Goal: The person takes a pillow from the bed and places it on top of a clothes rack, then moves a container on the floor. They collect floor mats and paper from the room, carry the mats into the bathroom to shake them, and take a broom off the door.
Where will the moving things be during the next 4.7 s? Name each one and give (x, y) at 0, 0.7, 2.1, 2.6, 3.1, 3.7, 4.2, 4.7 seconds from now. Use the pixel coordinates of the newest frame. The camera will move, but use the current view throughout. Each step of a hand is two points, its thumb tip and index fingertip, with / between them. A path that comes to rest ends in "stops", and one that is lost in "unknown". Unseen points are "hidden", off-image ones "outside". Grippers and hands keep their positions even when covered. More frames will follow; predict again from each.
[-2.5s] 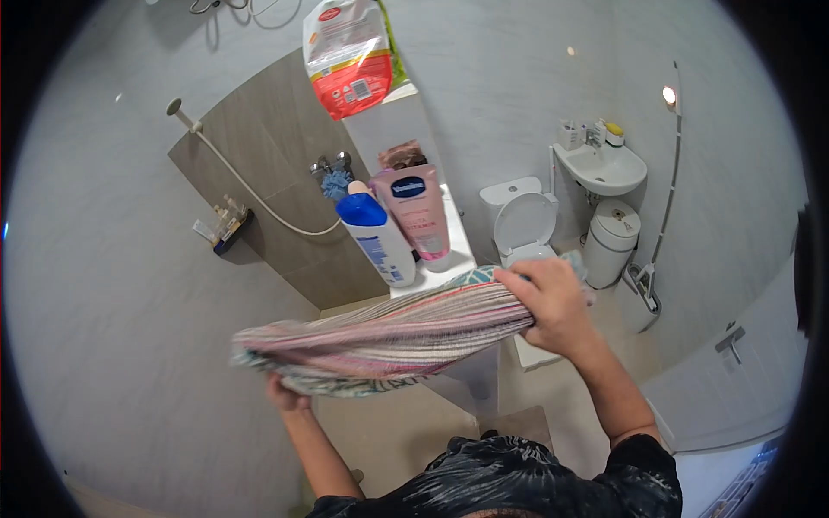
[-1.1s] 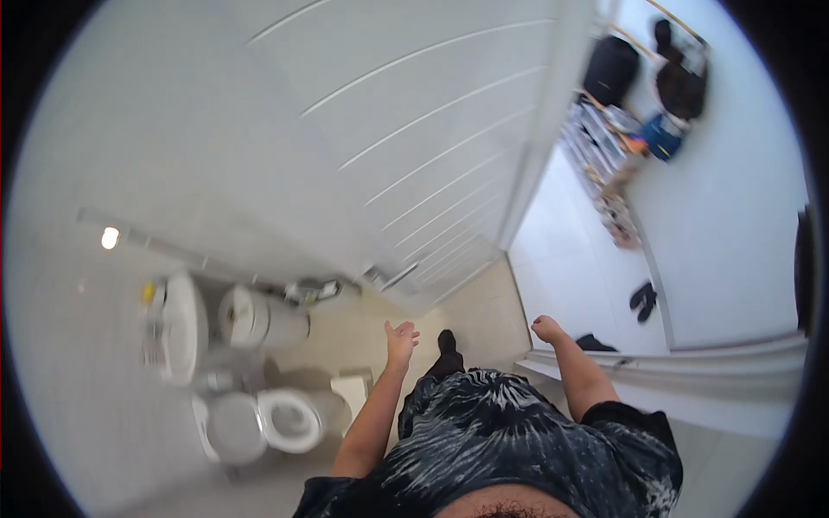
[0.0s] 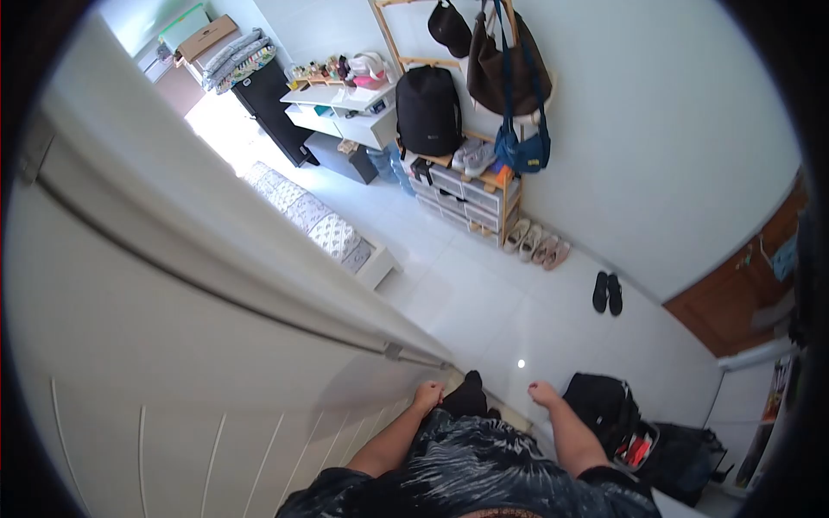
left hand: (441, 382)/(443, 390) (474, 259)/(472, 265) (526, 210)/(522, 211) (630, 230)/(623, 230) (620, 247)/(616, 247) (667, 264)/(658, 267) (656, 275)/(647, 275) (651, 291)/(646, 297)
right hand: (529, 389)/(529, 387) (583, 325)/(582, 331) (613, 341)/(610, 346) (626, 368)/(623, 370) (738, 344)/(736, 346) unknown

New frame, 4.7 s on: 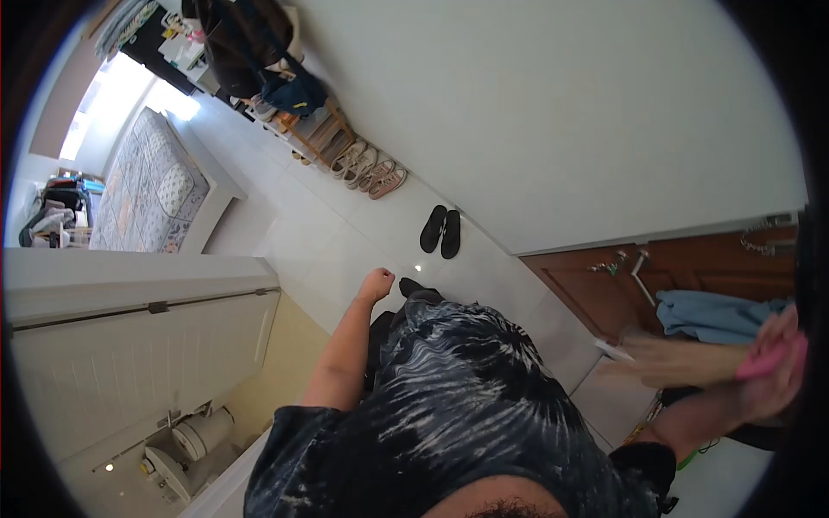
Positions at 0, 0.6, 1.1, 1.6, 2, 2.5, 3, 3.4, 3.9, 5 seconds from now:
stick broom with pink handle: (706, 360) (594, 98) (472, 52) (378, 68) (323, 96) (300, 122) (307, 131) (301, 128) (288, 141) (255, 150)
left hand: (391, 278)/(389, 281) (350, 338)/(353, 341) (380, 357)/(384, 358) (415, 376)/(419, 377) (380, 348)/(385, 347) (379, 347)/(384, 348) (375, 343)/(381, 344) (373, 338)/(379, 339) (423, 341)/(427, 343) (411, 358)/(418, 358)

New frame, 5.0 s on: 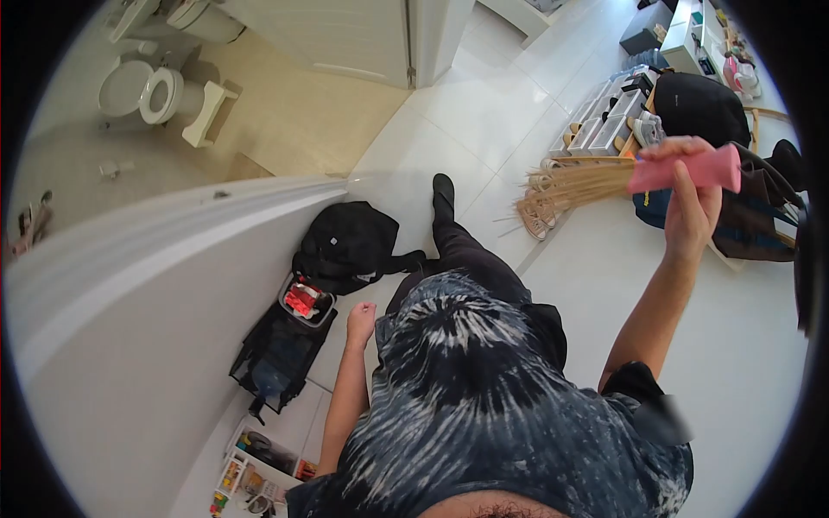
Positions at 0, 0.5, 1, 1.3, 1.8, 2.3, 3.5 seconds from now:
stick broom with pink handle: (630, 177) (651, 126) (694, 309) (638, 435) (500, 500) (453, 517) outside
left hand: (375, 304)/(375, 307) (376, 283)/(375, 286) (361, 253)/(359, 255) (375, 212)/(371, 211) (401, 165)/(394, 157) (490, 277)/(487, 265) (508, 241)/(504, 231)
right hand: (678, 161)/(679, 142) (687, 115)/(683, 99) (729, 325)/(737, 312) (649, 463)/(657, 457) outside outside outside

